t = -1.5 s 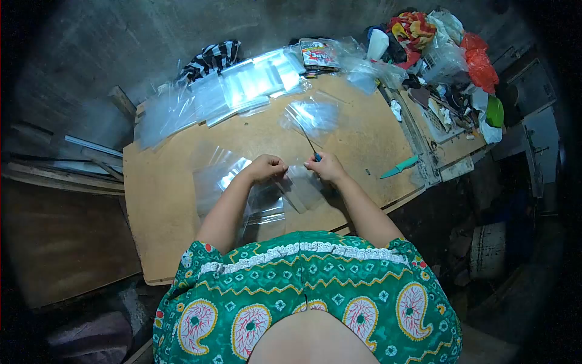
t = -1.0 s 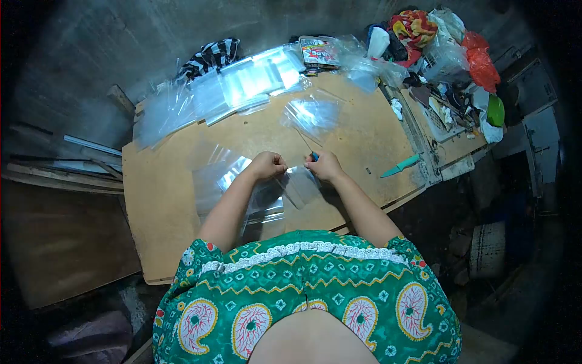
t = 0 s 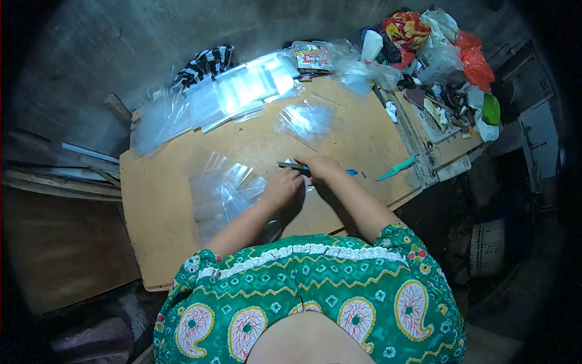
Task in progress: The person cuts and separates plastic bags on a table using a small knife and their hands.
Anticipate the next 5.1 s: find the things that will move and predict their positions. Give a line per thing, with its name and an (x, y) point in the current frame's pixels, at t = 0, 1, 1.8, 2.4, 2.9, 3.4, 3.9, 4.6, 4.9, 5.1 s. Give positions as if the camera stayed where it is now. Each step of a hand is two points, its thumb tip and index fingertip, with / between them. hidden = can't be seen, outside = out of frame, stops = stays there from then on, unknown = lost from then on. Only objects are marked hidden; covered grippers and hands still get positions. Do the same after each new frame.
blue-handled knife: (308, 168) (320, 195) (299, 166) (313, 164) (312, 162) (313, 168) (301, 160) (307, 156) stops
long clear plastic bag strip: (293, 187) (280, 180) (268, 188) (281, 183) (283, 180) (285, 181) (290, 188) stops
small clear plastic bag: hidden hidden (286, 181) (305, 123) stops
left hand: (296, 187)/(300, 179) (293, 183)/(297, 166) (274, 171)/(265, 151) (271, 168)/(265, 172) (268, 161)/(272, 159) (275, 168)/(274, 151) (280, 171)/(281, 158) (282, 171)/(279, 174) stops
right hand: (312, 180)/(296, 156) (323, 201)/(322, 192) (294, 175)/(302, 165) (299, 166)/(310, 163) (302, 169)/(301, 167) (303, 175)/(300, 170) (288, 168)/(294, 169) (295, 163)/(301, 166) stops

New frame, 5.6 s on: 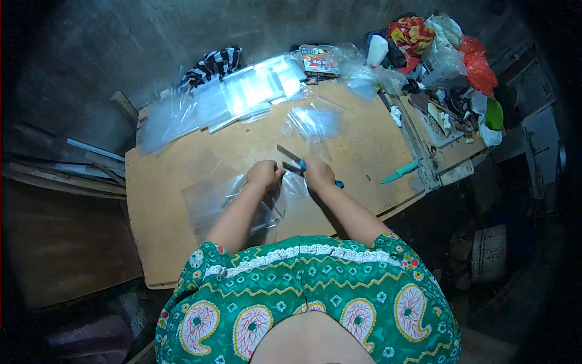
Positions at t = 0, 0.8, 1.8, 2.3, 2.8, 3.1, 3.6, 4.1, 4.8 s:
blue-handled knife: (304, 164) (313, 169) (315, 187) (305, 160) (322, 132) (297, 167) (312, 159) (308, 170) (305, 160)
long clear plastic bag strip: (292, 189) (294, 185) (282, 176) (276, 182) (270, 180) (275, 188) (285, 181) (284, 184) (296, 191)
small clear plastic bag: hidden hidden hidden (296, 173) (308, 124) stops
left hand: (282, 171)/(273, 171) (303, 190)/(307, 178) (294, 182)/(294, 163) (291, 179)/(290, 158) (268, 174)/(251, 167) (277, 166)/(268, 165) (272, 163)/(274, 160) (272, 163)/(270, 162) (284, 182)/(286, 173)
right hand: (309, 168)/(308, 166) (313, 180)/(304, 160) (316, 190)/(317, 183) (301, 163)/(308, 156) (311, 139)/(324, 130) (285, 172)/(293, 169) (300, 164)/(300, 163) (307, 178)/(302, 175) (296, 169)/(301, 168)

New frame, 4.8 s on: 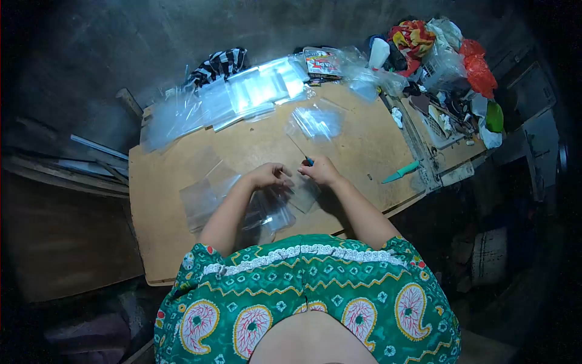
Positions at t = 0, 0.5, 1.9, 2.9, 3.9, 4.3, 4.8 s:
blue-handled knife: (308, 161) (312, 160) (310, 170) (338, 208) (313, 167) (308, 161) (313, 167)
long clear plastic bag strip: (298, 191) (300, 190) (292, 187) hidden (284, 185) (275, 199) (283, 190)
small clear plastic bag: hidden hidden hidden hidden (302, 175) (292, 170) (286, 132)
left hand: (287, 182)/(289, 173) (288, 180)/(287, 181) (282, 171)/(269, 166) unknown
right hand: (299, 170)/(303, 168) (302, 168)/(306, 168) (314, 171)/(303, 164) (342, 213)/(342, 202) (315, 170)/(316, 164) (308, 168)/(313, 163) (300, 168)/(302, 171)

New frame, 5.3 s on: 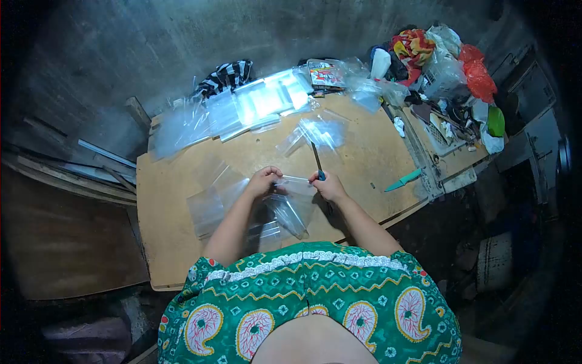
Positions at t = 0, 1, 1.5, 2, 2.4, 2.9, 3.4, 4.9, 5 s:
blue-handled knife: (321, 174) (321, 171) (316, 172) (308, 172) (319, 186) (318, 178) (341, 216) (332, 146) (327, 163)
long clear plastic bag strip: (293, 197) (304, 200) (302, 200) (296, 198) (297, 194) (297, 191) (291, 187) (288, 193) (288, 191)
left hand: (278, 174)/(280, 175) (288, 188)/(293, 186) (293, 182)/(288, 186) (290, 180)/(283, 182) (289, 182)/(276, 180) (310, 197)/(312, 189) (302, 192)/(306, 178) (281, 183)/(272, 181) (280, 177)/(275, 178)
right hand: (312, 181)/(311, 181) (310, 179)/(315, 181) (309, 177)/(314, 178) (314, 176)/(313, 174) (321, 192)/(311, 179) (321, 190)/(311, 169) (343, 221)/(343, 210) (326, 149)/(335, 145) (318, 165)/(326, 161)

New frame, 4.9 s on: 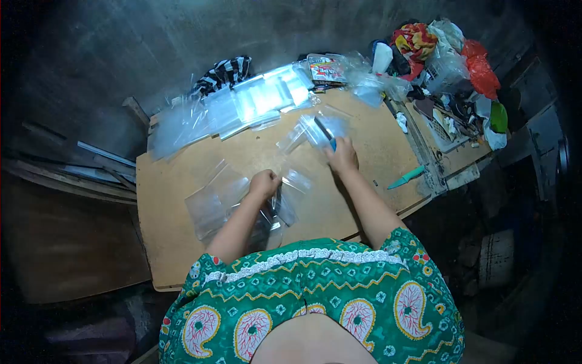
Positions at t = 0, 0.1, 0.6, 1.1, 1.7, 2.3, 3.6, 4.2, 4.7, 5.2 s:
blue-handled knife: (333, 143) (327, 160) (321, 172) (324, 169) (323, 172) (316, 168) (317, 168) (310, 178) (316, 177) (340, 203)
long clear plastic bag strip: (288, 191) (288, 189) (294, 197) (296, 191) (297, 194) (303, 202) (302, 202) (297, 195) (301, 193) (290, 186)
left hand: (281, 181)/(272, 179) (280, 175)/(274, 175) (282, 171)/(283, 167) (280, 167)/(283, 166) (290, 178)/(289, 169) (294, 177)/(297, 171) (290, 180)/(289, 187) (287, 179)/(278, 180) (302, 189)/(300, 184) (302, 191)/(305, 176)
right hand: (326, 146)/(336, 142) (318, 162)/(327, 159) (307, 174)/(307, 177) (314, 176)/(312, 173) (311, 178)/(310, 172) (304, 176)/(309, 178) (306, 175)/(312, 177) (314, 182)/(314, 178) (316, 182)/(307, 170) (337, 214)/(339, 196)

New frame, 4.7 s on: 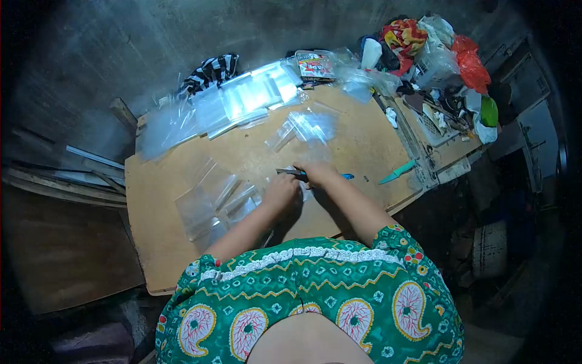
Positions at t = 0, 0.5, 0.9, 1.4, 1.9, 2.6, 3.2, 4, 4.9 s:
blue-handled knife: (306, 174) (331, 200) (325, 202) (318, 186) (297, 161) (316, 158) (321, 157) (302, 158) (310, 155)
long clear plastic bag strip: (291, 191) (280, 184) (282, 183) (285, 181) (272, 197) (295, 188) (295, 185) (298, 187) (303, 185)
small clear plastic bag: hidden hidden hidden hidden (288, 173) (305, 131) stops
left hand: (292, 187)/(290, 182) (293, 189)/(295, 173) (293, 190)/(296, 173) (295, 190)/(295, 170) (273, 178)/(259, 167) (277, 167)/(277, 165) (273, 165)/(277, 167) (291, 171)/(286, 158) (289, 173)/(289, 174)
right hand: (306, 179)/(297, 167) (329, 211)/(330, 193) (327, 207)/(327, 198) (318, 188)/(318, 182) (299, 168)/(304, 164) (302, 165)/(303, 168) (310, 168)/(310, 168) (293, 168)/(296, 163) (301, 164)/(303, 165)

